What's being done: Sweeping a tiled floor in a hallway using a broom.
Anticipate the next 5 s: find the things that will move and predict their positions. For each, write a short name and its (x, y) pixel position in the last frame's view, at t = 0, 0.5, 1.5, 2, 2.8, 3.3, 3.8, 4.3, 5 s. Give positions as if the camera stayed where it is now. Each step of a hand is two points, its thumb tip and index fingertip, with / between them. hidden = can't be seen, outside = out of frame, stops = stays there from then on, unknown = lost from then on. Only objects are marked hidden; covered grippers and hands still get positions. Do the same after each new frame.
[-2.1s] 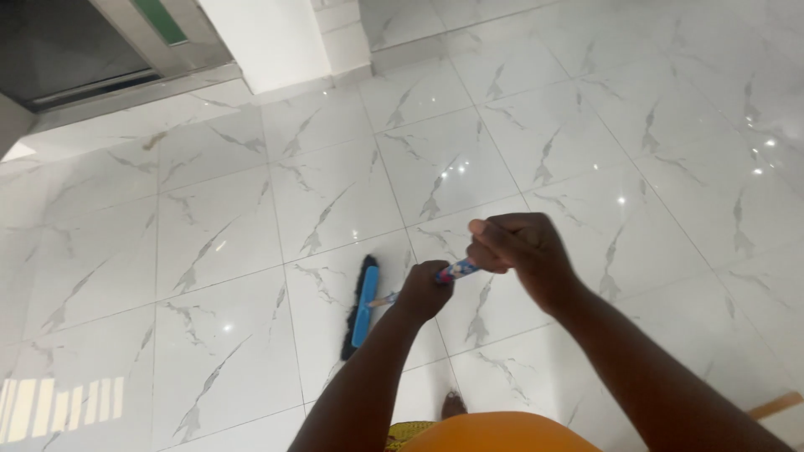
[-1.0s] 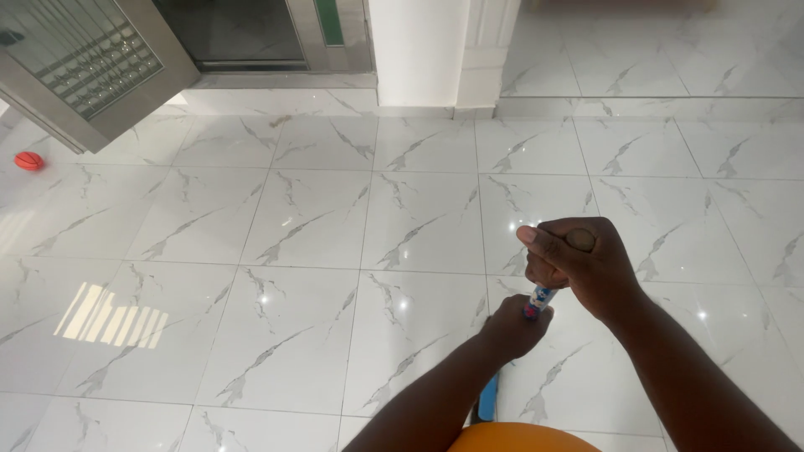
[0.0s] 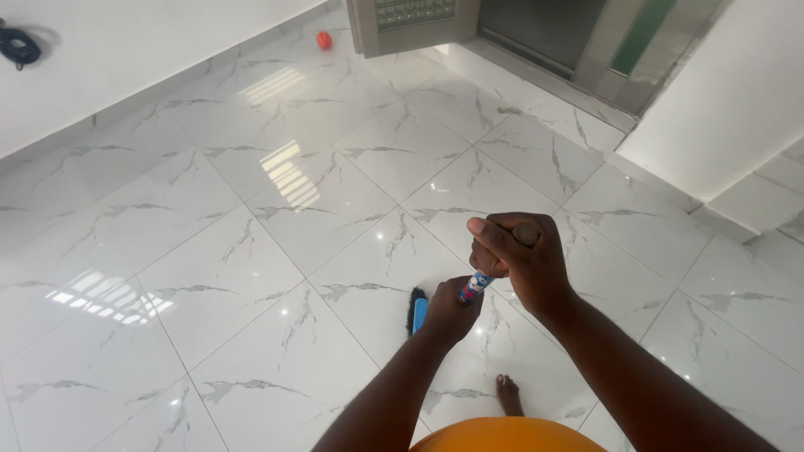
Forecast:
blue broom with patterned handle: (472, 288) (530, 235) (397, 377) (433, 317) (585, 167) (592, 301) outside (676, 300) (643, 257)
left hand: (478, 290)/(475, 297) (523, 240)/(523, 244) (393, 384)/(390, 386) (421, 328)/(413, 323) (562, 186)/(565, 177) (545, 312)/(545, 306) outside/(563, 442) (629, 283)/(621, 279) (602, 246)/(593, 251)
right hand: (474, 219)/(513, 259) (539, 187)/(582, 206) (405, 333)/(428, 341) (449, 263)/(478, 269) (604, 115)/(636, 121) (652, 251)/(686, 250) outside (746, 288)/(787, 273) (697, 254)/(735, 241)

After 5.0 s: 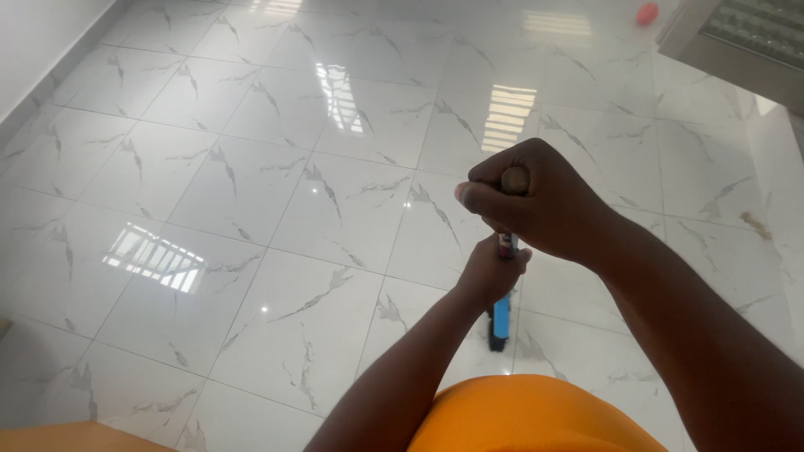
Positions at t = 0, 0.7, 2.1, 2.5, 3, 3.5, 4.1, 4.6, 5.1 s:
blue broom with patterned handle: (506, 245) (245, 246) (309, 184) (340, 210) (524, 145) (623, 130) (486, 118) (541, 77) (579, 73)
left hand: (530, 254)/(525, 255) (267, 261)/(265, 248) (330, 207)/(331, 197) (344, 231)/(352, 225) (535, 179)/(543, 177) (632, 163)/(624, 166) (469, 149)/(466, 142) (534, 121)/(544, 119) (593, 104)/(591, 114)
right hand: (467, 193)/(509, 222) (215, 202)/(240, 225) (270, 124)/(290, 149) (339, 164)/(351, 183) (521, 73)/(551, 88) (616, 61)/(647, 73) (522, 54)/(531, 71) outside/(577, 13) (555, 7)/(581, 4)

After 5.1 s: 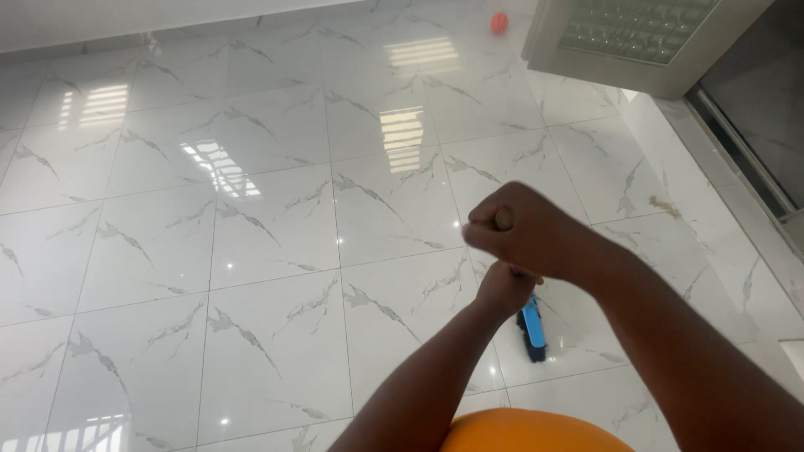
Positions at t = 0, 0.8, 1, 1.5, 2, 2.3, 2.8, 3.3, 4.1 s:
blue broom with patterned handle: (521, 276) (383, 242) (434, 217) (563, 190) (468, 117) (421, 165) (546, 114) (530, 96) (370, 107)
left hand: (538, 270)/(538, 276) (378, 258)/(383, 253) (430, 239)/(439, 233) (554, 189)/(556, 200) (461, 146)/(450, 145) (416, 183)/(406, 183) (546, 135)/(542, 144) (548, 112)/(541, 127) (374, 141)/(376, 141)
right hand: (472, 243)/(512, 250) (384, 197)/(414, 216) (442, 157)/(468, 177) (532, 118)/(573, 114) (481, 30)/(515, 47) (440, 109)/(464, 123) (556, 41)/(584, 55) (501, 34)/(535, 32) (380, 43)/(400, 46)

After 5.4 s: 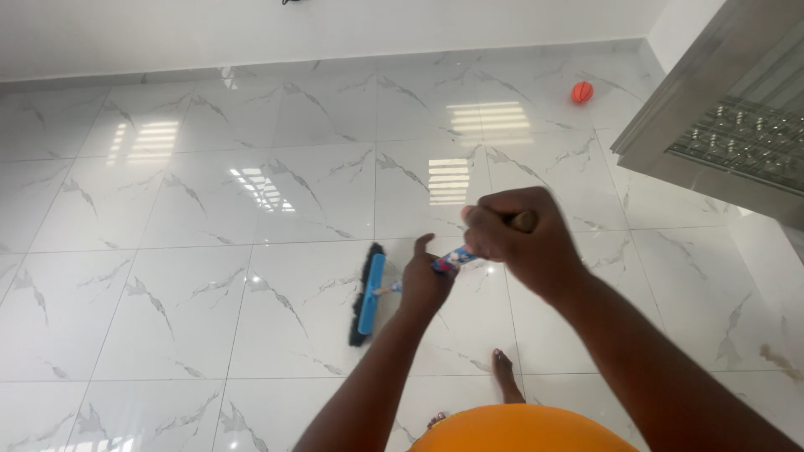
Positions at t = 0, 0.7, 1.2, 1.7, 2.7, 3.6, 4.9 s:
blue broom with patterned handle: (450, 261) (623, 220) (710, 168) (513, 149) (624, 124) (430, 101) (427, 23)
left hand: (455, 269)/(438, 239) (622, 237)/(619, 234) (700, 201)/(694, 187) (508, 168)/(494, 158) (639, 135)/(630, 143) (435, 135)/(433, 127) (437, 62)/(435, 49)
right hand: (469, 215)/(497, 246) (645, 159)/(686, 180) (715, 89)/(762, 115) (540, 95)/(553, 119) (618, 68)/(657, 71) (443, 35)/(455, 49) outside

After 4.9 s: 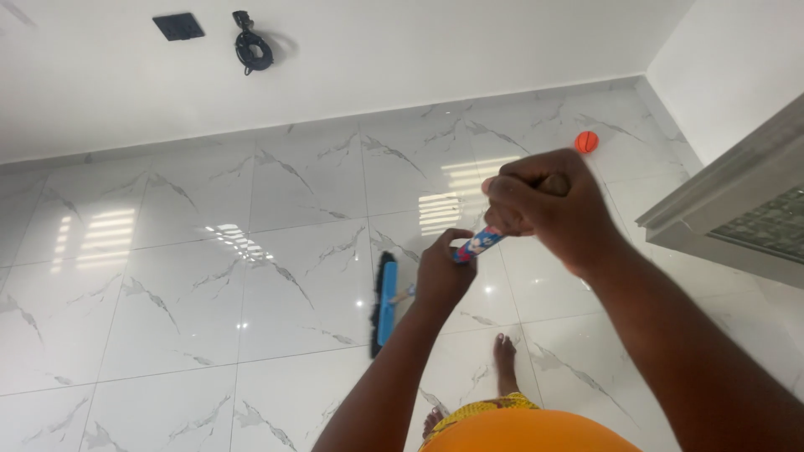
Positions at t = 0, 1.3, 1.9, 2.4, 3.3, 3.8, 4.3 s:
blue broom with patterned handle: (470, 249) (583, 97) (473, 121) (538, 98) (411, 65) (493, 17) outside
left hand: (472, 256)/(468, 235) (578, 130)/(577, 123) (460, 154)/(463, 144) (550, 133)/(554, 134) (410, 103)/(411, 99) (494, 62)/(502, 57) (552, 23)/(551, 32)
right hand: (493, 184)/(502, 209) (578, 8)/(621, 22) (491, 54)/(509, 70) (516, 28)/(547, 25) outside/(431, 10) outside outside

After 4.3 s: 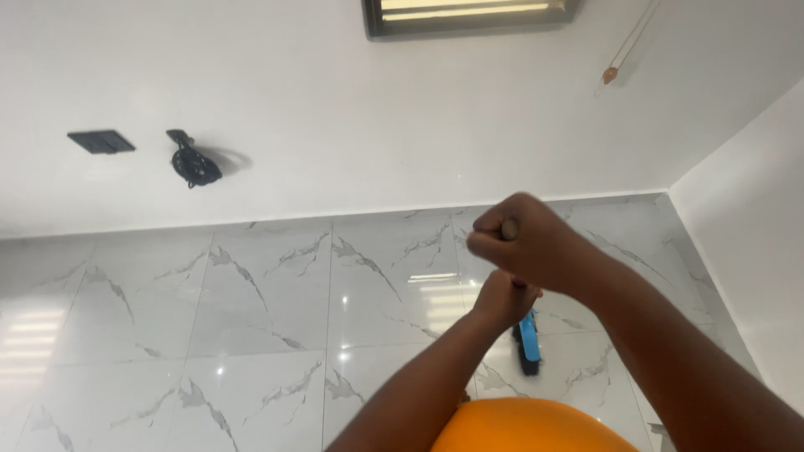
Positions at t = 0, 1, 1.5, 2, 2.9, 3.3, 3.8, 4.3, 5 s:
blue broom with patterned handle: (519, 285) (360, 176) (408, 131) (355, 151) (607, 143) (640, 143) (617, 137) (636, 216) (622, 198)
left hand: (535, 286)/(534, 292) (370, 209)/(391, 199) (425, 172)/(440, 174) (360, 185)/(367, 179) (577, 192)/(609, 192) (608, 196)/(632, 206) (589, 183)/(595, 195) (594, 267)/(600, 285) (577, 229)/(591, 235)
right hand: (473, 244)/(504, 260) (343, 125)/(361, 141) (381, 68)/(399, 80) (356, 98)/(380, 102) (646, 64)/(674, 76) (689, 51)/(691, 66) (679, 62)/(670, 79) (709, 128)/(687, 146) (687, 155)/(670, 164)

